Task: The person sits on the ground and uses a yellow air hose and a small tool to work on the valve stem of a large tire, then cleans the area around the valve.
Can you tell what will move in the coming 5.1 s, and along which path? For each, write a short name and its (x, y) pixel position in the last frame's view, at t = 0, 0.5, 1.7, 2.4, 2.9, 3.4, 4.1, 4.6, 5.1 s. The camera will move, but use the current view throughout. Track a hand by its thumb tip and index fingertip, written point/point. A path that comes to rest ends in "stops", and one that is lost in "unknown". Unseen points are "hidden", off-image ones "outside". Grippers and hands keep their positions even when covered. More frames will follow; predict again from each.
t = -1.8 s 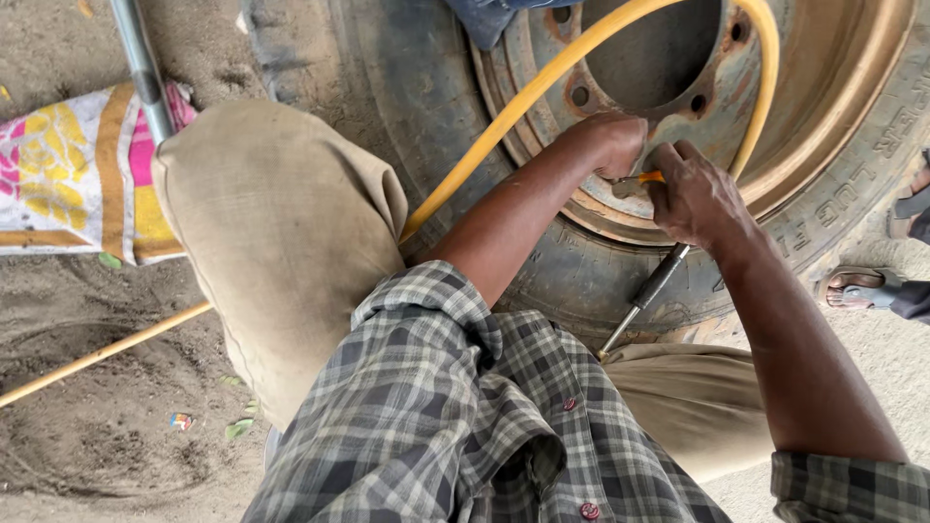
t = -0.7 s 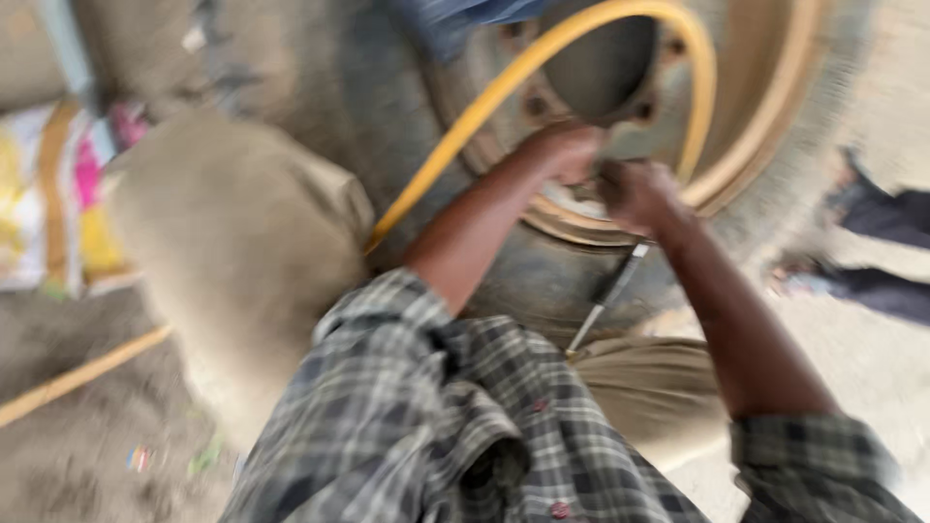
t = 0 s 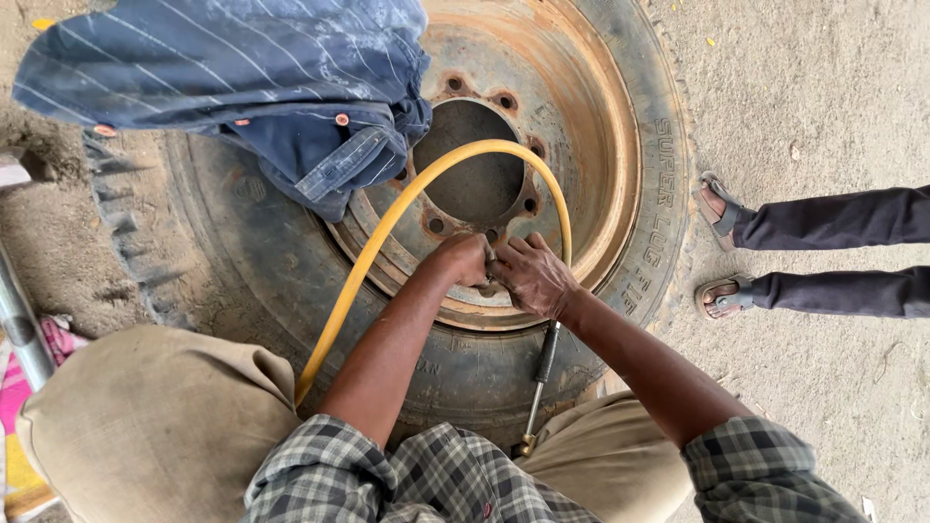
left hand: (475, 282)/(476, 278) (479, 283)/(481, 279) (481, 284)/(481, 283) (484, 289)/(478, 281) (484, 285)/(480, 273) (484, 281)/(478, 271) (484, 271)/(479, 263) (481, 272)/(487, 261) (496, 270)/(499, 253)
right hand: (511, 283)/(502, 273) (506, 281)/(496, 262) (507, 282)/(507, 273) (505, 285)/(497, 282) (501, 276)/(502, 273) (496, 282)/(488, 277) (516, 273)/(513, 265) (528, 270)/(525, 274) (514, 274)/(525, 279)

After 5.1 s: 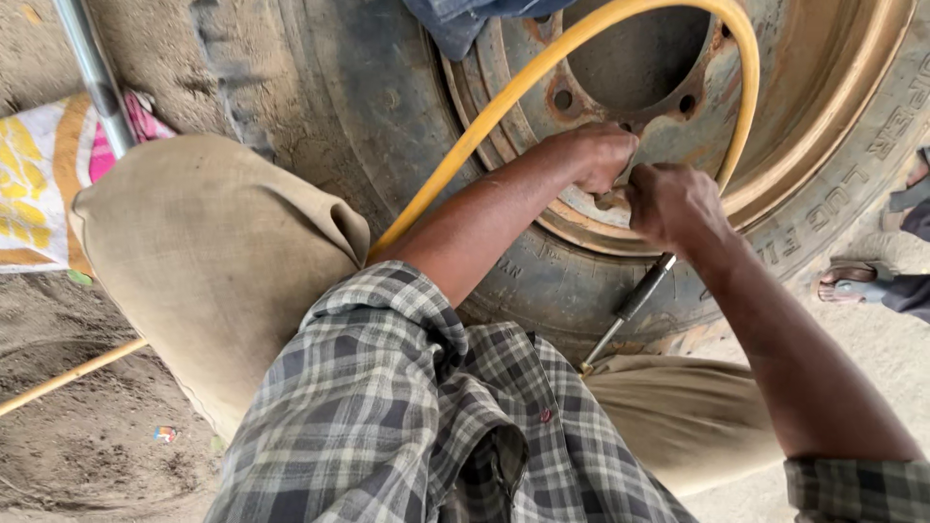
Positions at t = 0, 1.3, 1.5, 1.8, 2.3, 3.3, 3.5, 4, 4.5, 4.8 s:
small orange-handled valve tool: hidden (684, 186) (691, 184) (693, 178) (679, 180) (644, 172) (654, 173) (639, 174) hidden hidden
left hand: (604, 180)/(612, 161) (620, 182)/(618, 176) (617, 174)/(612, 165) (617, 169)/(615, 161) (617, 170)/(621, 168) (616, 171)/(613, 165) (613, 168)/(604, 161) (616, 166)/(609, 161) (639, 161)/(627, 163) (632, 173)/(625, 172)
right hand: (629, 190)/(639, 200) (668, 189)/(671, 181) (674, 183)/(678, 178) (678, 178)/(682, 172) (666, 185)/(672, 171) (651, 164)/(655, 178) (658, 171)/(660, 176) (639, 160)/(648, 182) (642, 167)/(640, 174) (634, 172)/(640, 181)

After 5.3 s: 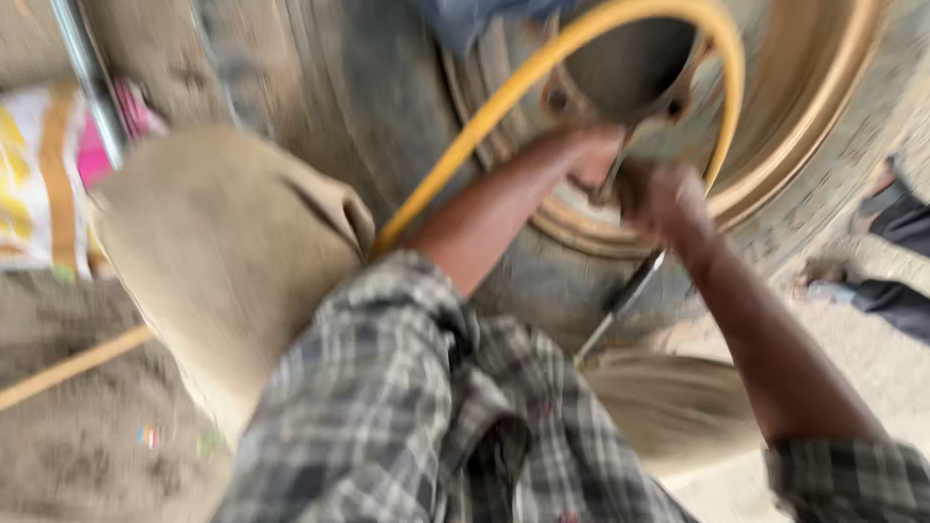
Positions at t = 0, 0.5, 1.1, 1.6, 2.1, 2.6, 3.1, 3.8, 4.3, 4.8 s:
left hand: (594, 181)/(592, 176) (579, 190)/(570, 196) (578, 194)/(580, 194) (581, 199)/(580, 199) (580, 201)/(579, 198) (582, 199)/(580, 193) (575, 200)/(574, 192) (578, 197)/(582, 192) (584, 207)/(585, 197) (580, 208)/(584, 198)
right hand: (616, 187)/(626, 184) (622, 222)/(624, 206) (619, 216)/(612, 202) (623, 212)/(620, 203) (605, 211)/(620, 212) (619, 211)/(615, 198) (589, 214)/(611, 182) (611, 199)/(609, 201) (600, 213)/(616, 200) (595, 212)/(607, 207)

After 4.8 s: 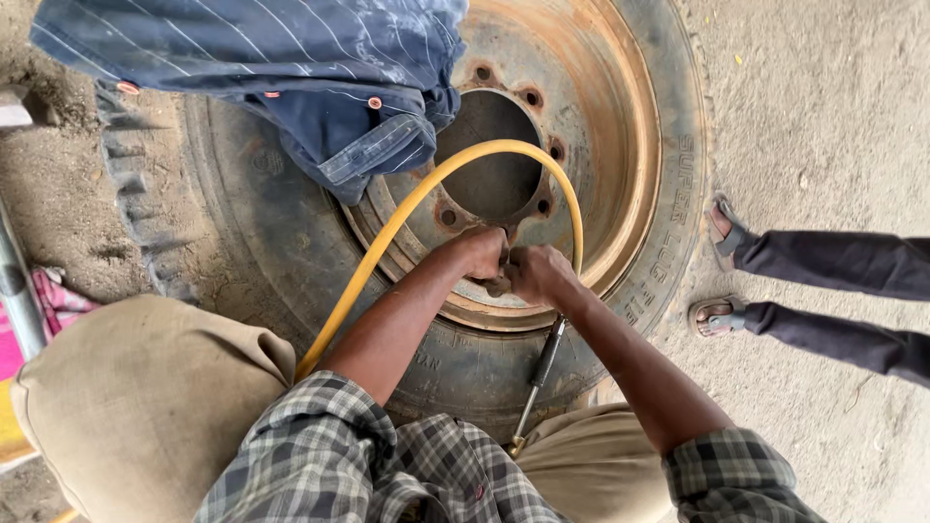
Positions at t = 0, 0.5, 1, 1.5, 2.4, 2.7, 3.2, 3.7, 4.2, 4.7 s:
small orange-handled valve tool: hidden (508, 281) hidden hidden (611, 245) (614, 226) (594, 238) (596, 246) (583, 242) (561, 229)
left hand: (492, 282)/(493, 273) (489, 289)/(483, 281) (493, 252)/(493, 248) (497, 254)/(504, 246) (497, 228)/(492, 225) (490, 223)/(479, 218) (491, 224)/(486, 218) (488, 222)/(477, 224) (486, 229)/(490, 219) (480, 233)/(486, 234)
right hand: (502, 284)/(512, 278) (515, 280)/(519, 279) (509, 251)/(521, 249) (522, 242)/(524, 247) (620, 240)/(612, 259) (617, 232)/(605, 228) (594, 241)/(587, 234) (602, 244)/(598, 236) (571, 247)/(564, 231) (558, 233)/(555, 223)

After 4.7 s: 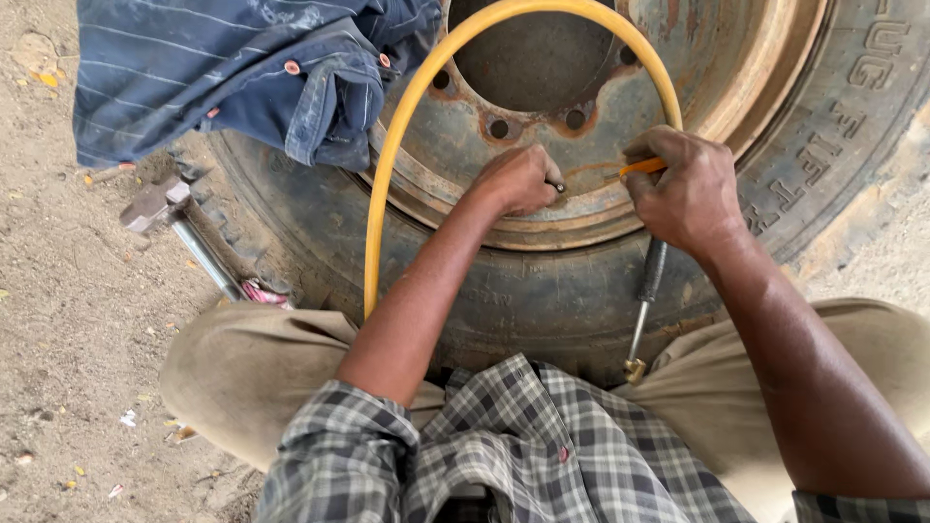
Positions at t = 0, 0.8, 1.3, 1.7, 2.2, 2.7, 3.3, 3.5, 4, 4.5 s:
small orange-handled valve tool: (641, 167) (594, 176) (595, 177) (598, 175) (599, 176) hidden hidden hidden hidden hidden
left hand: (546, 198)/(561, 194) (555, 219)/(560, 192) (556, 221)/(562, 192) (560, 221)/(565, 193) (559, 221)/(565, 195) (555, 216)/(561, 194) (557, 224)/(557, 196) (562, 225)/(557, 197) (557, 222)/(561, 202) (566, 221)/(557, 200)
right hand: (637, 174)/(632, 160) (591, 178)/(598, 166) (590, 179)/(597, 169) (592, 176)/(600, 168) (591, 179)/(601, 168) (571, 173)/(588, 173) (581, 185)/(593, 187) (585, 183)/(593, 185) (593, 180)/(602, 201) (585, 195)/(587, 196)

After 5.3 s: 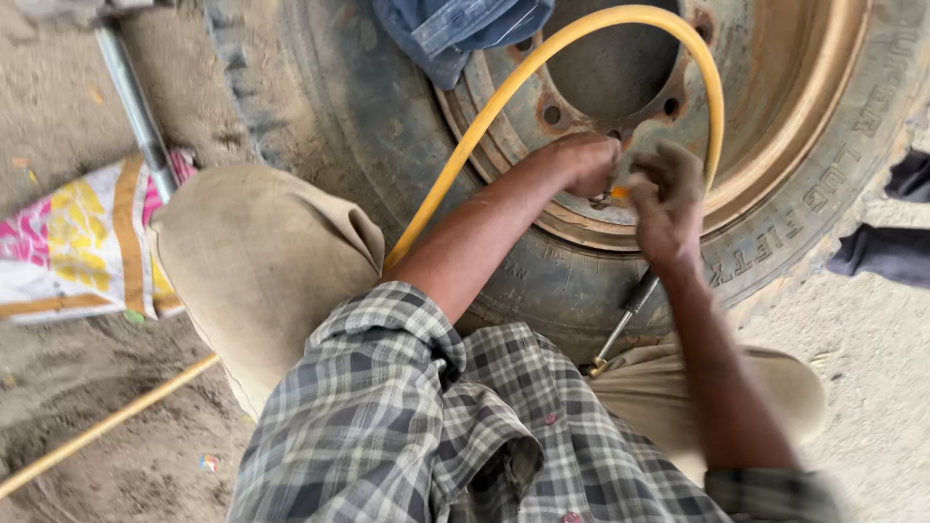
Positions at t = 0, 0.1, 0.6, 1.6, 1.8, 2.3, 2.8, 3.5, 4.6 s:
left hand: (598, 194)/(590, 191) (601, 188)/(596, 191) (599, 196)/(607, 203) (599, 200)/(600, 188) (598, 199)/(605, 188) (595, 186)/(605, 173) (601, 192)/(601, 180) stops
right hand: (632, 184)/(650, 155) (661, 169)/(666, 155) (665, 163)/(658, 195) (630, 178)/(641, 173) (624, 192)/(637, 199) (625, 187)/(624, 205) (620, 193)/(610, 190) (624, 182)/(625, 194) (626, 180)/(641, 193)

